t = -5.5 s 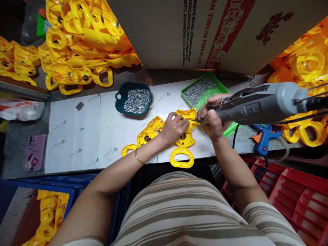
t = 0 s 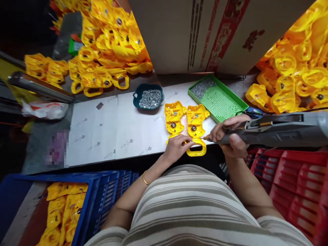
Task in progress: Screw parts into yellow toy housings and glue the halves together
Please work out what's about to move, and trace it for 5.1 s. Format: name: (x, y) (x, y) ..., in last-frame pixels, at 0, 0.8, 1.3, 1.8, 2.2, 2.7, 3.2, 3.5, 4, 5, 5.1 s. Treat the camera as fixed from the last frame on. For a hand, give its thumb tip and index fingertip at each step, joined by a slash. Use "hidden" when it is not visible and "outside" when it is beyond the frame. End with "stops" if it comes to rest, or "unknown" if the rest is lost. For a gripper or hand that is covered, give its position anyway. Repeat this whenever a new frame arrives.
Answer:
grey electric screwdriver: (277, 131) (255, 135) (255, 136) (264, 128) (247, 119) (249, 117) (251, 114) (244, 125) (247, 127) (254, 133) (251, 131)
left hand: (194, 143)/(193, 143) (197, 146)/(194, 148) (198, 148)/(197, 147) (197, 145)/(196, 135) (196, 145)/(195, 135) (196, 145)/(196, 135) (200, 146)/(197, 135) (161, 111)/(161, 108) (157, 101)/(158, 101) (194, 144)/(192, 144) (193, 144)/(192, 144)
right hand: (232, 136)/(229, 126) (219, 142)/(218, 134) (218, 146)/(215, 135) (224, 130)/(224, 123) (214, 124)/(214, 117) unknown

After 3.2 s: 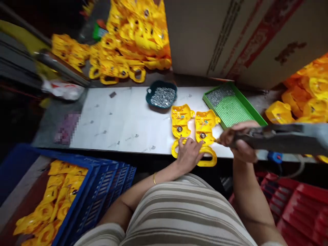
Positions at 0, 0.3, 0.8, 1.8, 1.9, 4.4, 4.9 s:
grey electric screwdriver: (279, 138) (266, 147) (269, 150) (284, 163) (280, 160) (269, 129) (267, 144)
yellow toy housing half with loop handle: (204, 135) (203, 136) (203, 136) (203, 136) (203, 136) (202, 135) (196, 137)
left hand: (205, 155)/(203, 143) (171, 111)/(171, 107) (168, 99)/(168, 100) (199, 152)/(197, 151) (198, 152)/(197, 152) (210, 170)/(212, 155) (167, 101)/(169, 96)
right hand: (242, 143)/(239, 130) (247, 150)/(244, 136) (241, 150)/(240, 139) (234, 160)/(232, 149) (233, 159)/(231, 148) (227, 139)/(222, 127) (241, 145)/(240, 133)

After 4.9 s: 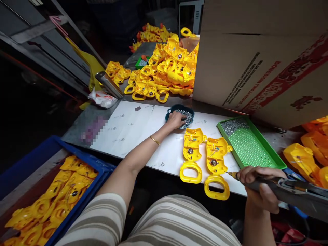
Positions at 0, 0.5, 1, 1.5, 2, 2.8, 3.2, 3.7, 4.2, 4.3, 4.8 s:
grey electric screwdriver: (292, 193) (297, 198) (289, 206) (283, 202) (278, 197) (274, 180) (247, 156) (238, 152) (227, 149) (234, 148) (272, 167)
yellow toy housing half with loop handle: (192, 152) (192, 152) (192, 152) (192, 152) (192, 152) (193, 151) (196, 154) stops
left hand: (185, 121)/(187, 118) (181, 117)/(183, 116) (200, 176)/(204, 174) (202, 177)/(204, 173) (201, 177)/(203, 181) (196, 169)/(188, 148) (197, 174)/(191, 151) (196, 173)/(192, 151) (194, 170)/(192, 152) (195, 171)/(193, 153) (180, 122)/(180, 121)
right hand: (262, 186)/(261, 172) (258, 188)/(257, 175) (250, 197)/(246, 182) (238, 194)/(235, 182) (231, 191)/(230, 180) (230, 174)/(230, 164) (215, 156)/(216, 146) (209, 153)/(211, 146) (202, 156)/(205, 142) (208, 157)/(207, 143) (237, 168)/(231, 155)

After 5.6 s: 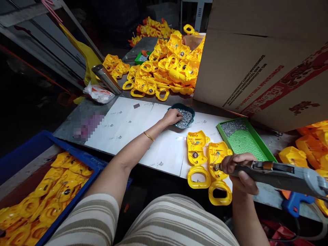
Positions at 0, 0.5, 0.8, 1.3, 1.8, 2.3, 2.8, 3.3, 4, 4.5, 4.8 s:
grey electric screwdriver: (279, 176) (278, 181) (290, 185) (281, 192) (279, 190) (277, 188) (263, 167) (235, 155) (247, 158) (261, 171) (260, 171)
left hand: (182, 118)/(183, 119) (182, 116)/(183, 115) (193, 155)/(192, 155) (199, 175)/(199, 173) (201, 176)/(202, 173) (201, 177)/(201, 177) (199, 167)/(186, 144) (197, 167)/(190, 145) (200, 167)/(191, 144) (198, 165)/(199, 163) (199, 166)/(200, 164)
right hand: (240, 173)/(237, 161) (240, 176)/(238, 164) (254, 182)/(247, 168) (251, 192)/(244, 179) (248, 190)/(243, 176) (240, 190)/(234, 177) (226, 166)/(224, 156) (207, 158)/(207, 148) (212, 159)/(212, 149) (226, 171)/(224, 160) (226, 172)/(223, 161)

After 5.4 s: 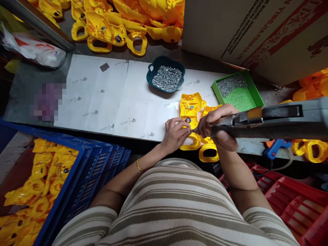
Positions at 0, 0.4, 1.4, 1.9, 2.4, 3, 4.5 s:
grey electric screwdriver: (269, 122) (266, 114) (226, 106) (218, 105) outside outside outside
yellow toy housing half with loop handle: (190, 120) (189, 120) (190, 121) (189, 122) (190, 119) (189, 119) (224, 127)
blue hot glue gun: (276, 147) (276, 147) (276, 147) (276, 147) (276, 147) (276, 147) outside
left hand: (191, 132)/(191, 133) (190, 129)/(181, 112) (189, 129)/(181, 113) (187, 128)/(182, 121) (188, 129)/(182, 111) (190, 150)/(198, 143) (270, 189)/(272, 176)
right hand: (218, 135)/(214, 123) (221, 128)/(216, 112) (195, 119)/(196, 110) (184, 120)/(186, 112) (292, 123)/(297, 112) (265, 134)/(286, 120) (281, 208)/(274, 184)

